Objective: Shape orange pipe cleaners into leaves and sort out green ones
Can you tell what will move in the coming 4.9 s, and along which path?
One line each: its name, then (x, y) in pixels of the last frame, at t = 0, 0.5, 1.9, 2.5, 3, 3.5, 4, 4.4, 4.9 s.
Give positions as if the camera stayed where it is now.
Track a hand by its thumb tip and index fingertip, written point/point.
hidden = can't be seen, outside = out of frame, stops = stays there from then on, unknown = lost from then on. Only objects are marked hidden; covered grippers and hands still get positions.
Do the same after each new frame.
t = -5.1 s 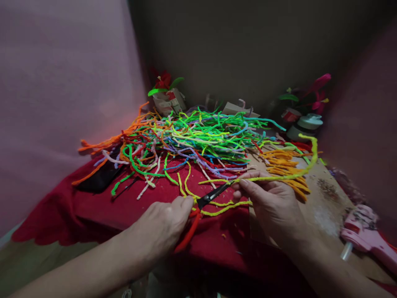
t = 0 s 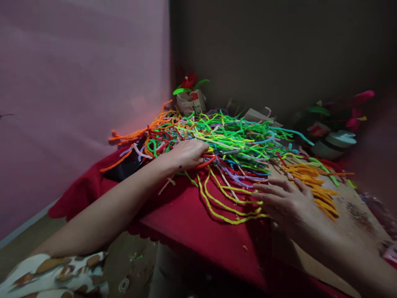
red-handled scissors: (210, 159) (209, 157) (211, 170) stops
long pale yellow pipe cleaner: hidden hidden hidden (216, 130) (234, 114) (310, 53) (239, 208) (240, 214) (234, 206)
left hand: (206, 157)/(203, 158) (209, 149)/(209, 147) (202, 150)/(204, 147) (207, 153)/(213, 149) (201, 155)/(214, 146) (203, 153)/(214, 144) stops

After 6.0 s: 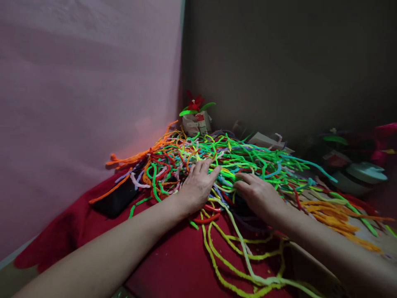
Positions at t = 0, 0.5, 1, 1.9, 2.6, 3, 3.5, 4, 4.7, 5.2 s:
neon yellow-green pipe cleaner: hidden hidden hidden hidden (229, 147) (231, 131) (264, 115) (234, 214) (234, 223) (245, 186)
left hand: (210, 180)/(221, 168) (218, 185)/(224, 178) (216, 187)/(225, 175) (215, 186)/(224, 175) (216, 188)/(225, 176) (217, 188)/(224, 176) (216, 186)/(225, 174) (220, 186)/(226, 174) stops
right hand: (241, 189)/(234, 188) (243, 174)/(239, 176) (248, 142)/(241, 141) (254, 146)/(249, 146) (225, 139)/(227, 141) (231, 133)/(229, 134) (243, 131)/(241, 134) (233, 217)/(239, 224) (230, 221)/(227, 227) (246, 187)/(245, 193)

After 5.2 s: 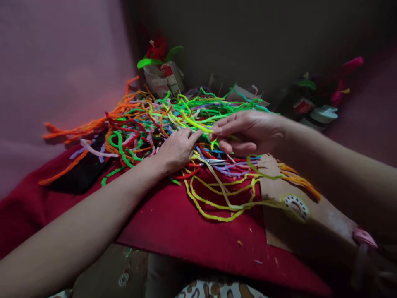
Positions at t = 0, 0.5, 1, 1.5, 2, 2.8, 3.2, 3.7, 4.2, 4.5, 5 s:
neon yellow-green pipe cleaner: (217, 135) (200, 96) (202, 106) hidden hidden hidden hidden hidden hidden hidden hidden
bunch of mostly green pipe cleaners: (223, 116) (223, 116) (223, 116) (208, 113) (211, 111) (212, 115) (213, 114) (213, 113) (213, 114) (217, 125) (221, 124)
left hand: (198, 145)/(203, 135) (190, 143)/(199, 137) (193, 145)/(200, 137) (190, 142)/(197, 137) (184, 148)/(186, 150) (185, 140)/(200, 118) (188, 144)/(194, 137) (191, 146)/(194, 143) (198, 148)/(198, 142) (196, 150)/(196, 145) (198, 147)/(198, 147)
right hand: (218, 136)/(217, 141) (203, 97)/(203, 101) (208, 106)/(207, 109) (214, 121)/(214, 125) (218, 120)/(213, 118) (212, 118)/(212, 117) (215, 131)/(211, 129) (218, 121)/(215, 120) (209, 147)/(203, 145) (214, 107)/(211, 98) (208, 137)/(202, 134)

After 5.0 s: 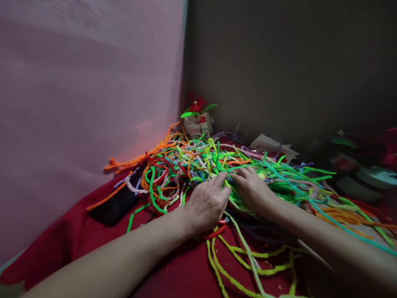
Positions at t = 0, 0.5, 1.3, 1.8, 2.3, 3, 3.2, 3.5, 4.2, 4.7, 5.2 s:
pale yellow pipe cleaner leaf: hidden hidden (259, 174) (259, 174) (259, 174) (267, 151) (284, 146) (299, 164) outside outside (375, 210)
left hand: (227, 195)/(226, 193) (225, 198)/(227, 192) (225, 198)/(227, 192) (225, 197)/(227, 192) (223, 196)/(228, 188) (224, 195)/(227, 189) (224, 195)/(227, 189) (225, 194)/(227, 187) (227, 194)/(229, 184) stops
right hand: (236, 182)/(229, 178) (238, 189)/(227, 188) (236, 156)/(232, 155) (237, 150)/(241, 151) (251, 152)/(247, 152) (268, 155)/(267, 158) (286, 143)/(287, 144) (304, 157)/(304, 158) outside outside outside/(396, 215)

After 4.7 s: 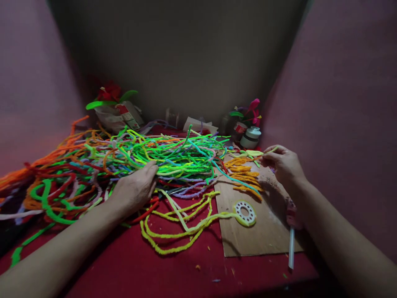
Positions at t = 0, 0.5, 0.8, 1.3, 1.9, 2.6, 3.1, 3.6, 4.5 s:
yellow pipe cleaner: hidden hidden hidden hidden (140, 145) (146, 145) (151, 134) (167, 148) (153, 200)
left hand: (155, 180)/(158, 168) (155, 179)/(158, 169) (155, 179)/(158, 170) (153, 180)/(158, 170) (150, 184)/(158, 171) (152, 182)/(158, 172) (154, 180)/(159, 172) (151, 181)/(159, 167) (163, 182)/(156, 192)
right hand: (263, 156)/(267, 153) (257, 162)/(254, 153) (263, 153)/(258, 149) (194, 179)/(189, 182) (182, 153)/(175, 154) (164, 155)/(166, 156) (161, 148)/(163, 150) (179, 156)/(180, 158) (160, 227)/(168, 234)

